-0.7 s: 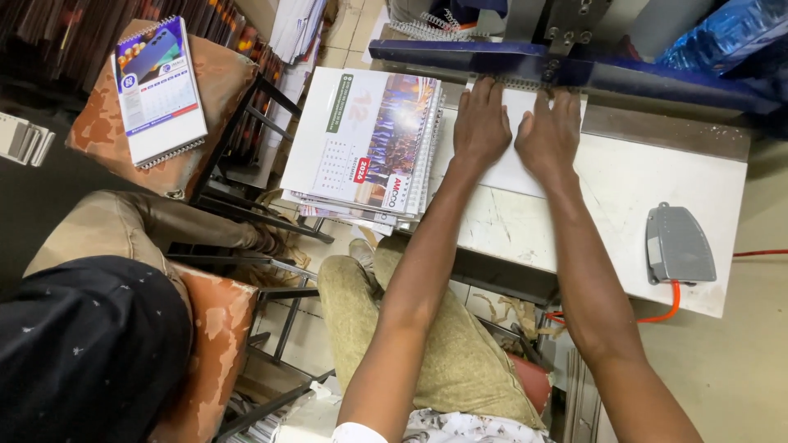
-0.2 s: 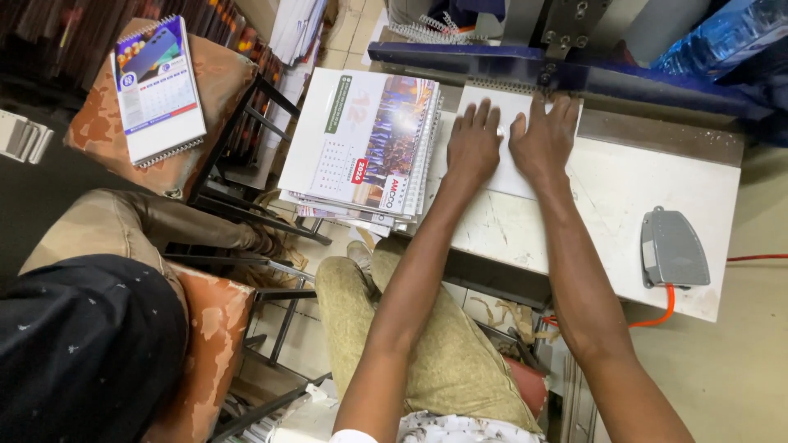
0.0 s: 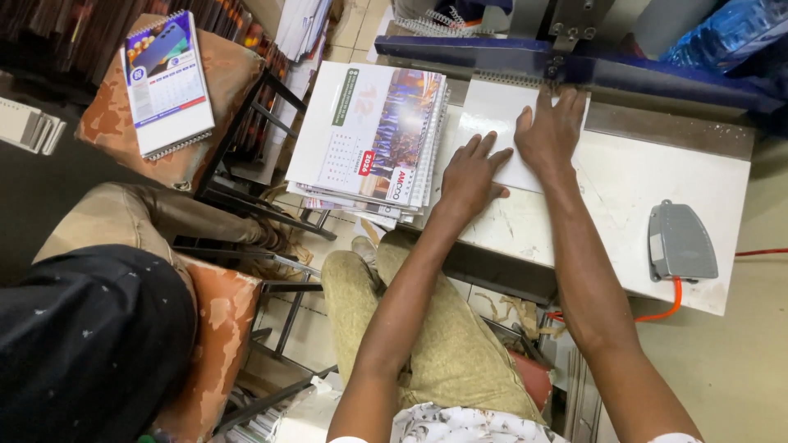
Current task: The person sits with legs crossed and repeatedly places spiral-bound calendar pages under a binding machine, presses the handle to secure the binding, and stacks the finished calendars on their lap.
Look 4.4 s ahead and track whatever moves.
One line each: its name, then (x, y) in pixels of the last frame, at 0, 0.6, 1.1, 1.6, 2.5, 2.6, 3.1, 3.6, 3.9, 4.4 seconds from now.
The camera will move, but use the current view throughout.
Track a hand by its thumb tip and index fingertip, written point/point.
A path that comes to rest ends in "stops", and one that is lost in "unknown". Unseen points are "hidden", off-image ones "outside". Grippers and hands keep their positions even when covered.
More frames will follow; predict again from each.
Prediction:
spiral-bound calendar with white back and New Year cover: (520, 133) (511, 147) (516, 149) (513, 144) (453, 405) (440, 409) (416, 388) (401, 405) (399, 421) (399, 421)
spiral-bound calendar showing December city photo: (367, 134) (367, 134) (367, 134) (367, 134) (367, 134) (367, 134) (367, 134) (362, 133) (383, 189) (500, 209)
left hand: (503, 189)/(508, 151) (505, 181)/(505, 155) (504, 183)/(502, 155) (480, 166)/(502, 150) (430, 312)/(443, 327) (413, 347)/(429, 355) (376, 247)/(375, 240) (406, 196)/(401, 197) (397, 265)/(397, 267) (427, 246)/(428, 272)
right hand: (526, 110)/(543, 91) (569, 184)/(571, 171) (687, 215)/(706, 223) (567, 243)/(559, 237) (521, 376)/(525, 355) (506, 359)/(514, 341) (461, 329)/(456, 310) (439, 334)/(430, 319) (438, 258)/(436, 229) (523, 239)/(531, 235)

